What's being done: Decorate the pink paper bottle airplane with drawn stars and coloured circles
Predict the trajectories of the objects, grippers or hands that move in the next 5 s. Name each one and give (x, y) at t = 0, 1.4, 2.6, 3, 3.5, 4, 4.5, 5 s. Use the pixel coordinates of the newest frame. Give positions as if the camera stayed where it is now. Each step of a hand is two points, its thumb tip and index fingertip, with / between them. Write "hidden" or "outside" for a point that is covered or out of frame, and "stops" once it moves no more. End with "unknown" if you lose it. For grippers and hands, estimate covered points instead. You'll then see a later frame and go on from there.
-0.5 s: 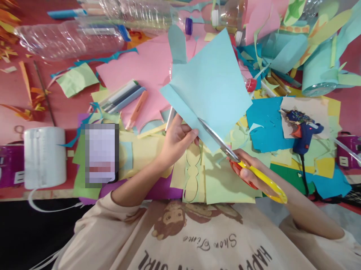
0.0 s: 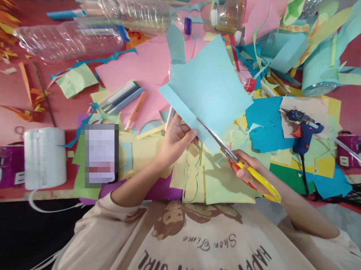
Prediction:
light blue paper sheet: (209, 92) (205, 91) (223, 124) (215, 141) (217, 155) (220, 154) (221, 155) (212, 157)
scissors with red and yellow handles: (237, 160) hidden (264, 132) stops
left hand: (200, 130)/(193, 116) (190, 125)/(189, 112) (191, 131)/(197, 115) (185, 123)/(183, 116) (199, 138)/(200, 135) (197, 140)/(209, 142) (200, 146)/(198, 145) (204, 133)/(204, 126)

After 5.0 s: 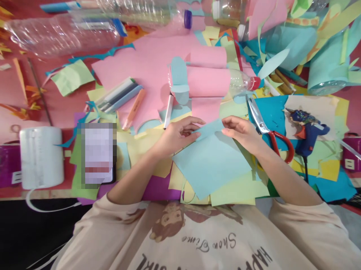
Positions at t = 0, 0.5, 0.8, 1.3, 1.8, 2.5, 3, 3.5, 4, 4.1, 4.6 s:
light blue paper sheet: (212, 159) (208, 161) (208, 161) (209, 160) (209, 160) (210, 157) (210, 158) (210, 157) (213, 143) (212, 132) (221, 134)
left hand: (204, 134)/(204, 126) (201, 133)/(207, 127) (201, 132)/(207, 126) (201, 135)/(205, 127) (200, 133)/(204, 127) (198, 131)/(203, 126) (200, 137)/(204, 121) (199, 133)/(207, 122) (194, 125)/(198, 113) (186, 117)/(187, 106) (195, 125)/(193, 123)
right hand: (219, 130)/(219, 127) (218, 129)/(224, 135) (218, 128)/(224, 136) (219, 127)/(225, 134) (220, 126)/(226, 133) (223, 123)/(230, 131) stops

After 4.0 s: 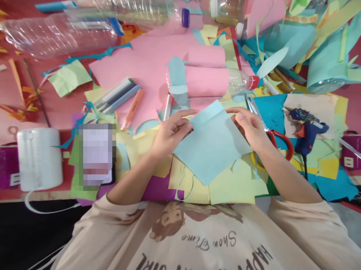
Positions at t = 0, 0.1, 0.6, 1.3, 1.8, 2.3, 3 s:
light blue paper sheet: (212, 143) (211, 132) (220, 134) (221, 128) (221, 130) (221, 130) (225, 126)
left hand: (193, 125)/(197, 113) (185, 117)/(186, 106) (194, 125)/(192, 123) (194, 125)/(186, 101) (197, 131)/(185, 106) (194, 130)/(190, 127) (196, 134)/(202, 129)

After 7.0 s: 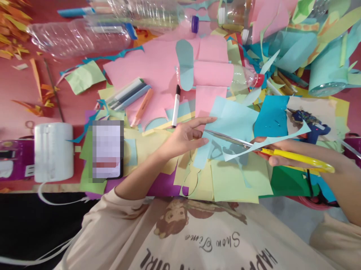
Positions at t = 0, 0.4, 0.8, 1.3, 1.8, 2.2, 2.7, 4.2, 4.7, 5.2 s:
light blue paper sheet: (231, 127) (231, 127) (231, 127) (227, 130) (223, 128) (218, 161) stops
scissors with red and yellow handles: (261, 149) (260, 149) (259, 149) (272, 144) (272, 133) (273, 138) stops
pink paper bottle airplane: (214, 74) (214, 74) (214, 74) (214, 74) (214, 74) (214, 74) (216, 71) (226, 104) (222, 106) (221, 105)
small light blue paper strip: hidden hidden hidden (201, 147) (195, 142) hidden hidden (190, 138) stops
long thin light blue paper scrap: (270, 141) (265, 139) (264, 139) (276, 136) (272, 122) (277, 116) hidden hidden hidden (285, 113)
left hand: (209, 141)/(215, 120) (209, 141)/(215, 120) (209, 141)/(215, 120) (204, 135)/(209, 113) (193, 130)/(204, 117) (182, 125)/(190, 119) (192, 130)/(202, 134) (182, 115)/(186, 111) (195, 120)/(191, 97) (195, 119)/(190, 98)
right hand: (262, 160)/(248, 155) (262, 162)/(241, 152) (259, 162)/(242, 153) (269, 155)/(261, 146) (270, 139)/(276, 129) (288, 116)/(291, 114) (237, 92)/(238, 64) (250, 115)/(252, 92) (250, 118)/(252, 92) (308, 141)/(315, 143)

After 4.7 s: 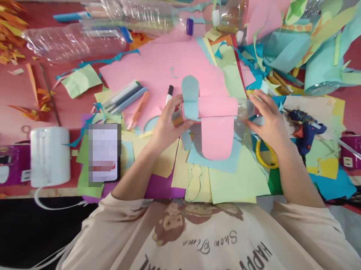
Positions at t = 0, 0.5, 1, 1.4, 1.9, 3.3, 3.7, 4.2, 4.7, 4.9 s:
dark blue hot glue gun: (308, 128) (308, 129) (316, 128) (332, 128) (347, 131) (274, 138) (261, 137) (352, 130) (271, 131) (255, 126)
left hand: (192, 122)/(187, 99) (192, 120)/(186, 101) (192, 121)/(187, 101) (192, 122)/(188, 102) (194, 122)/(188, 102) (212, 164)/(232, 155) (219, 167)/(238, 146) (209, 162)/(220, 164) (192, 120)/(190, 100) (190, 118)/(189, 102)
right hand: (247, 119)/(248, 94) (305, 141)/(312, 142) (301, 137)/(318, 138) (313, 142)/(316, 134) (339, 142)/(331, 132) (258, 150)/(261, 152) (250, 146)/(252, 148) (346, 139)/(334, 129) (255, 140)/(249, 142) (242, 135)/(241, 143)

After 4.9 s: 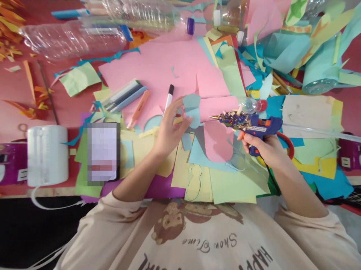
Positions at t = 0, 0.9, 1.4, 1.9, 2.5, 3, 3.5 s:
dark blue hot glue gun: (255, 126) (253, 124) (261, 124) (267, 123) (274, 124) (276, 124) (277, 127)
right hand: (242, 135)/(241, 142) (237, 132)/(244, 144) (245, 132)/(251, 143) (250, 132)/(256, 142) (258, 132)/(265, 142) (260, 132)/(266, 140) (262, 133)/(262, 138)

